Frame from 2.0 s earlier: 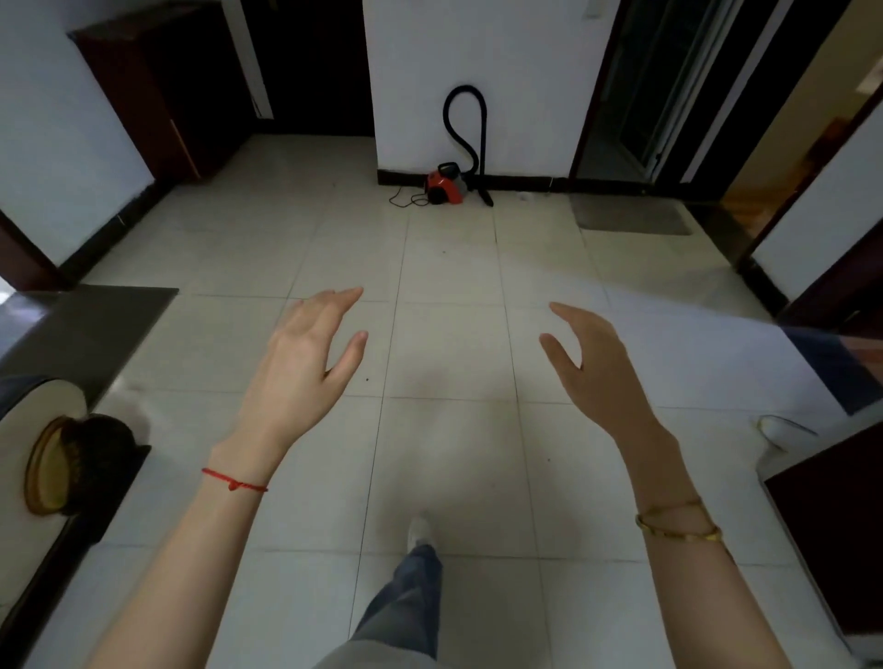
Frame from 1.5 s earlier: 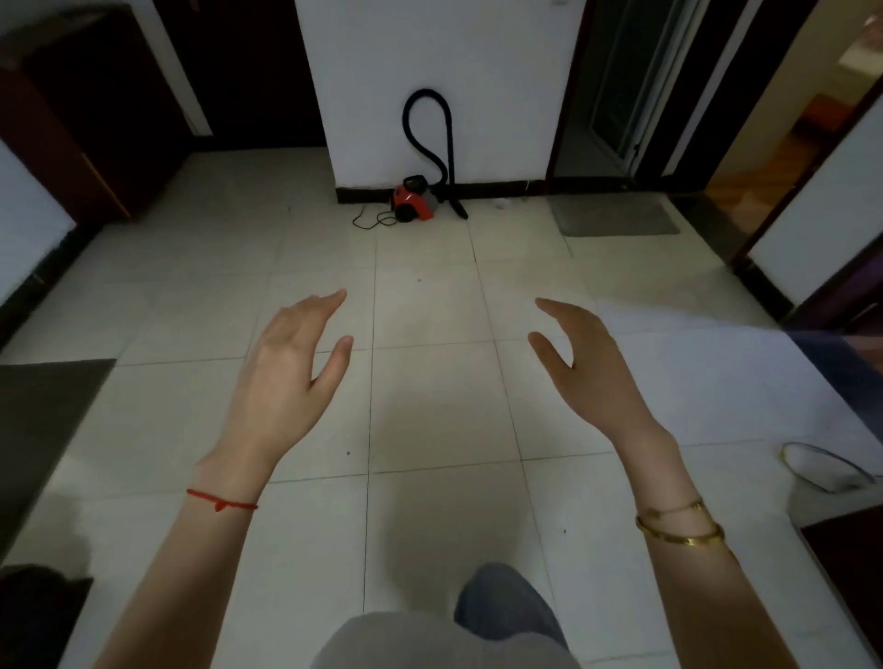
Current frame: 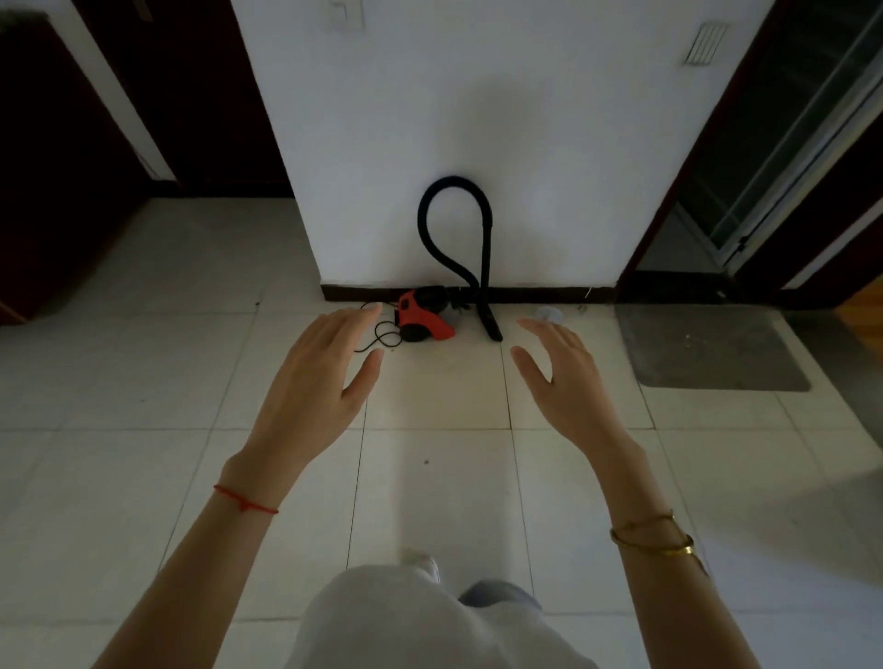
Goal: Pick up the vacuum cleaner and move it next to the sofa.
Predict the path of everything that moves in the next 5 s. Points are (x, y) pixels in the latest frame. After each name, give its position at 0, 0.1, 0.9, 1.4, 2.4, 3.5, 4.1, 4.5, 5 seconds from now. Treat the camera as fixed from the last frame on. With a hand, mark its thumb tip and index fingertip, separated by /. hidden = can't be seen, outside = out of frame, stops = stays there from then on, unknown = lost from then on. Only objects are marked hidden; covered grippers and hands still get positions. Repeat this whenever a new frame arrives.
black power cord with plug: (384, 332) (384, 332) (384, 332) (384, 332) (384, 332) (384, 332) (384, 332) (372, 298) (377, 298)
left hand: (377, 352)/(378, 309) (386, 310)/(387, 272) (423, 164)/(415, 146) (414, 150)/(410, 133) (413, 226)/(411, 214) (412, 299)/(410, 289) (392, 297)/(394, 288) (387, 302)/(395, 297) (395, 305)/(398, 304)
right hand: (515, 349)/(521, 319) (514, 315)/(520, 291) (505, 170)/(505, 160) (489, 154)/(492, 148) (473, 226)/(475, 219) (462, 281)/(466, 271) (454, 277)/(461, 264) stops

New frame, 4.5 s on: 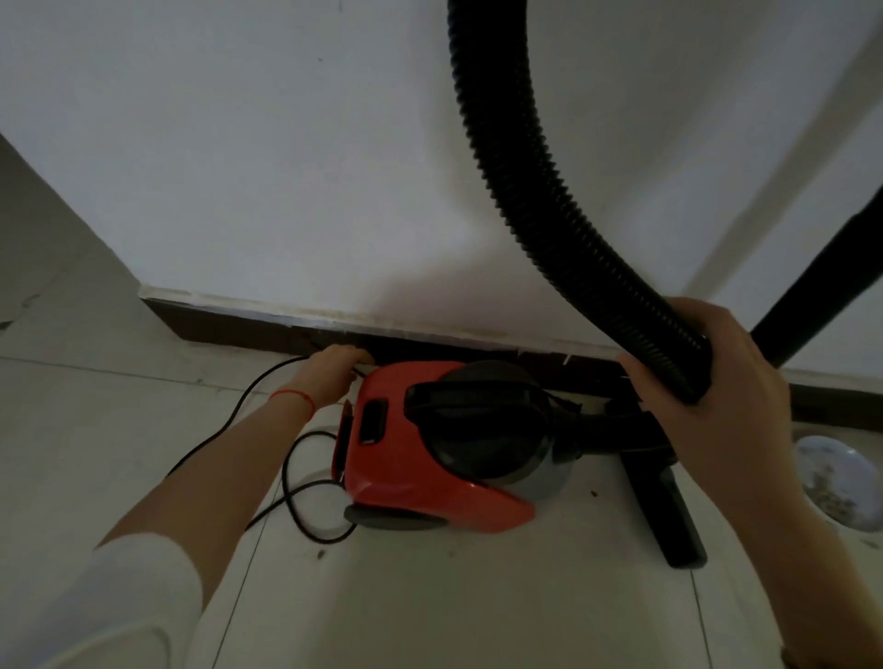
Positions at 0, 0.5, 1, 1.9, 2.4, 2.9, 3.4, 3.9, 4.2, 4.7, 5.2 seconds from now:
red and black vacuum cleaner: (448, 444) (448, 444) (448, 444) (469, 469) (468, 463) (465, 456) (468, 458) (490, 515) hidden hidden hidden
black vacuum hose with wand and nozzle: (807, 303) (829, 289) (821, 294) (818, 249) (720, 255) (676, 262) (681, 266) outside hidden hidden hidden
black power cord with plug: (292, 363) (331, 353) (310, 349) hidden (284, 665) (307, 534) (322, 515) hidden hidden hidden hidden
left hand: (341, 380)/(369, 364) (367, 385)/(378, 378) (355, 368)/(361, 363) (487, 368)/(480, 367) (513, 429)/(501, 366) (495, 406)/(482, 378) (490, 409)/(477, 388) (529, 441)/(516, 379) unknown
right hand: (625, 359)/(660, 305) (618, 360)/(648, 308) (622, 363)/(653, 313) (655, 385)/(864, 306) (644, 376)/(741, 318) (636, 358)/(684, 324) (644, 367)/(689, 330) outside unknown

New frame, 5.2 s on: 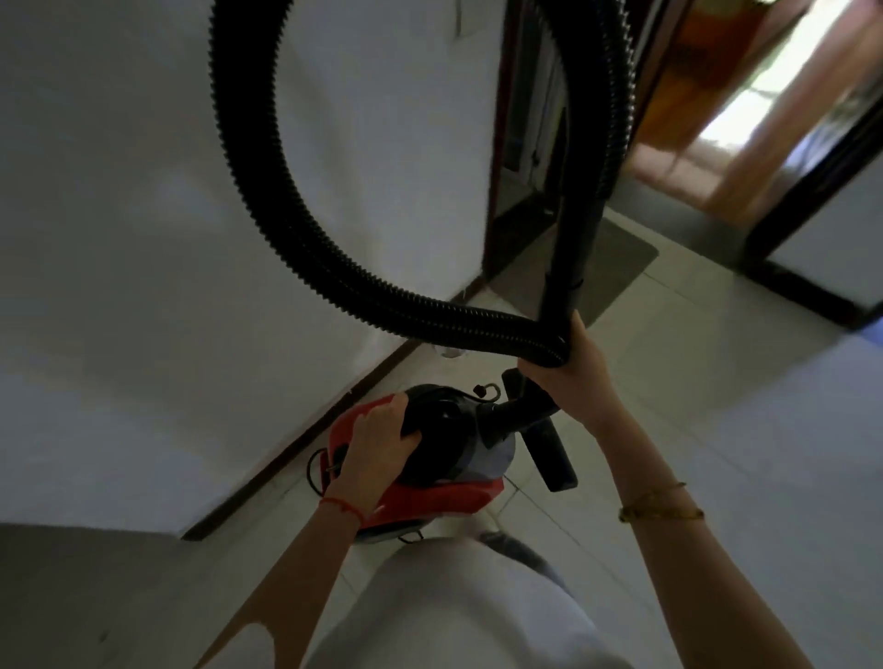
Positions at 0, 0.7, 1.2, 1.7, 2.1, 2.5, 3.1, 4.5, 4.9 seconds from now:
red and black vacuum cleaner: (418, 459) (589, 539) outside outside outside outside outside hidden hidden
black vacuum hose with wand and nozzle: (564, 276) outside outside hidden hidden hidden hidden hidden hidden
black power cord with plug: (483, 392) (768, 595) outside outside outside outside hidden hidden hidden
left hand: (420, 423)/(412, 407) (661, 545)/(665, 528) outside outside outside outside unknown
right hand: (521, 364)/(542, 324) outside outside outside unknown

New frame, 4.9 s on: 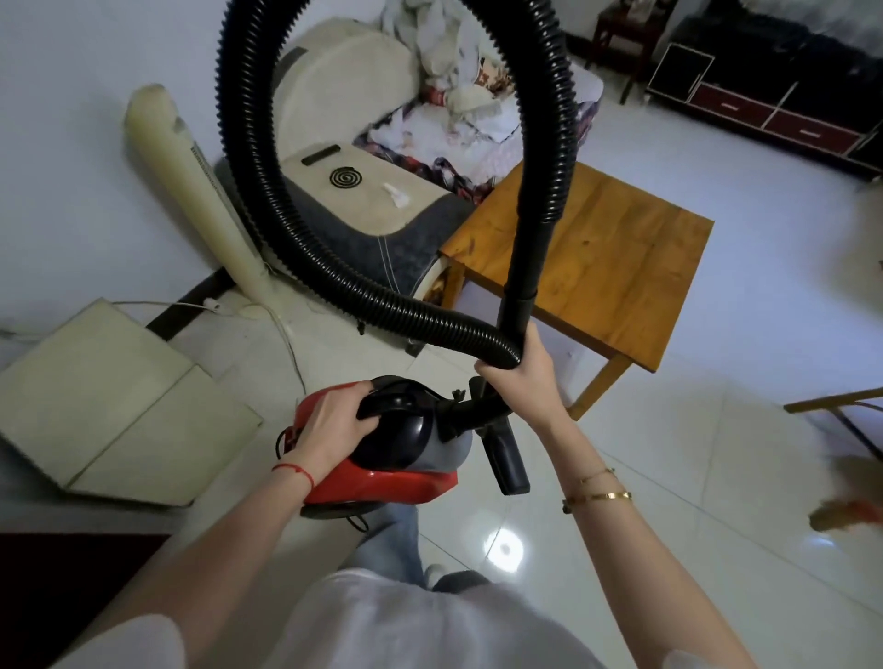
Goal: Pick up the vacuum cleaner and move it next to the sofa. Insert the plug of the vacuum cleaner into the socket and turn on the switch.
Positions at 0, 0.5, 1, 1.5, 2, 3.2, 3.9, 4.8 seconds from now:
red and black vacuum cleaner: (382, 444) (376, 340) (376, 339) (381, 353) (384, 362) (371, 368) stops
black vacuum hose with wand and nozzle: (520, 297) (470, 227) (442, 249) (436, 285) (433, 292) (441, 286) stops
black power cord with plug: (458, 396) (429, 287) (414, 301) (368, 383) (368, 392) (367, 337) (352, 361) (306, 357)
left hand: (376, 413)/(379, 397) (375, 324)/(377, 311) (374, 326)/(374, 315) (379, 342)/(379, 334) (381, 348)/(382, 338) (352, 337)/(359, 339) (335, 388)/(334, 395) (325, 437)/(320, 445)
right hand: (481, 365)/(499, 332) (444, 272)/(457, 249) (424, 283)/(432, 260) (419, 317)/(427, 306) (417, 325)/(425, 311) (403, 325)/(404, 320) (359, 345)/(350, 349) (314, 363)/(315, 373)

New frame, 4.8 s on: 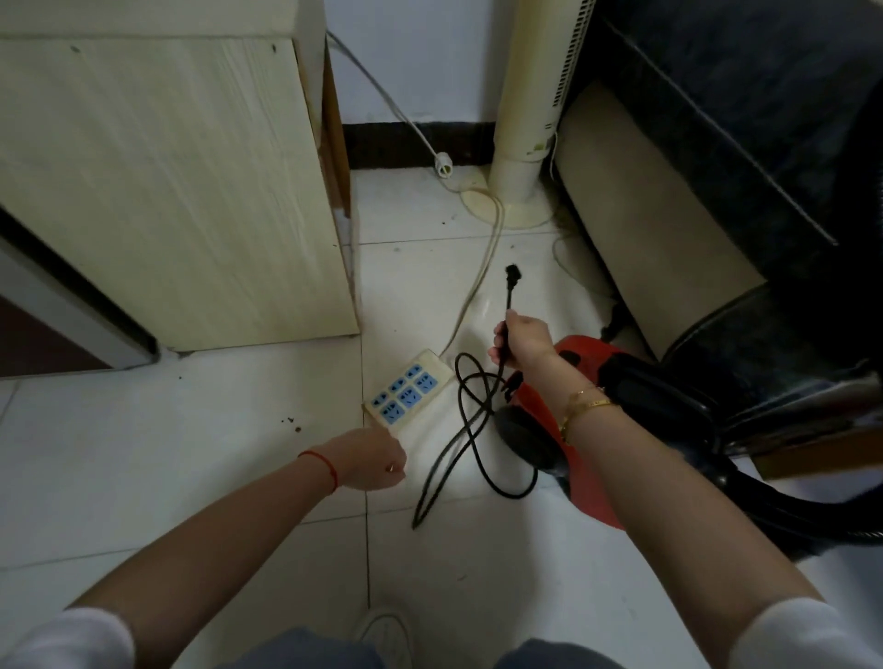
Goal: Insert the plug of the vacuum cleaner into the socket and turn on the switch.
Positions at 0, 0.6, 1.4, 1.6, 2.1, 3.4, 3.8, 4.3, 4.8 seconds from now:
black power cord with plug: (512, 281) (391, 350) (387, 398) (385, 399) (383, 403) (394, 409) stops
left hand: (404, 467)/(384, 470) (384, 432)/(362, 396) (389, 430)/(368, 398) (389, 430)/(368, 397) (388, 431)/(369, 398) (545, 382)/(557, 351) (567, 387)/(575, 358) (562, 390)/(575, 360) (569, 392)/(578, 364)
right hand: (509, 315)/(495, 335) (413, 360)/(415, 367) (406, 379)/(404, 381) (402, 376)/(404, 385) (398, 391)/(393, 391) (635, 363)/(651, 335) (785, 370)/(792, 360) (861, 367)/outside (872, 352)/outside

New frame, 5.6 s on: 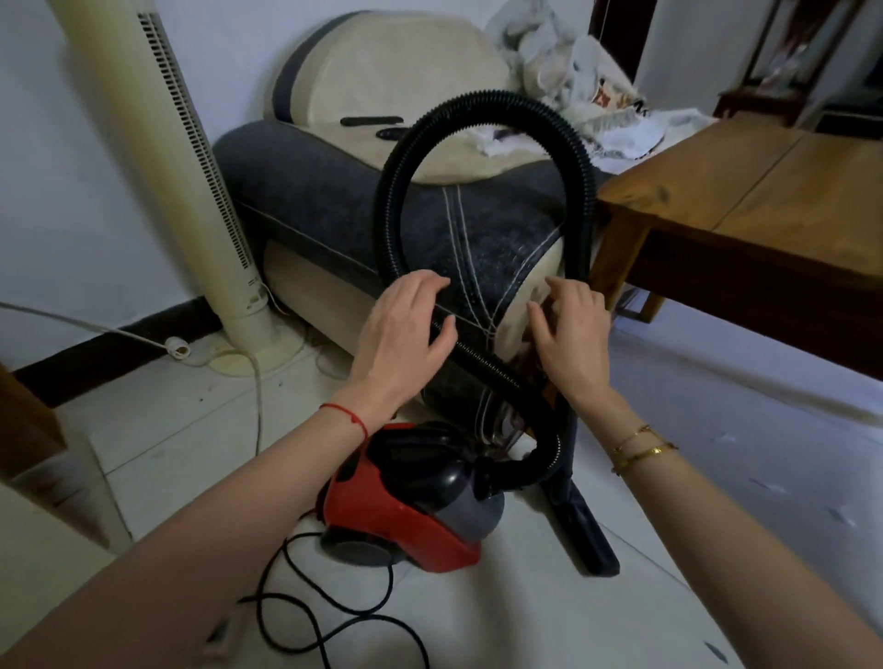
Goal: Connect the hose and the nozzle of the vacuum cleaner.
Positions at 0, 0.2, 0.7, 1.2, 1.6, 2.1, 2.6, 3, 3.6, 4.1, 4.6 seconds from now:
black vacuum hose with wand and nozzle: (575, 290) (572, 289) (571, 312) (546, 334) (537, 371) (531, 406) (539, 421) (552, 428) (562, 429) (566, 415) (605, 397)
left hand: (449, 312)/(444, 278) (490, 299)/(493, 252) (557, 271)/(601, 242) (558, 270)/(559, 262) (536, 333)/(537, 321) (532, 384)/(529, 374) (573, 440)/(554, 416) (594, 435)/(569, 414) (592, 441)/(579, 425) (596, 429)/(577, 409) (621, 406)/(610, 391)
right hand: (534, 301)/(549, 282) (550, 288)/(571, 265) (557, 303)/(575, 293) (527, 340)/(544, 313) (532, 388)/(543, 377) (546, 418)/(552, 406) (575, 431)/(577, 422) (589, 437)/(592, 425) (587, 446)/(585, 427) (593, 426)/(592, 405) (623, 405)/(619, 387)

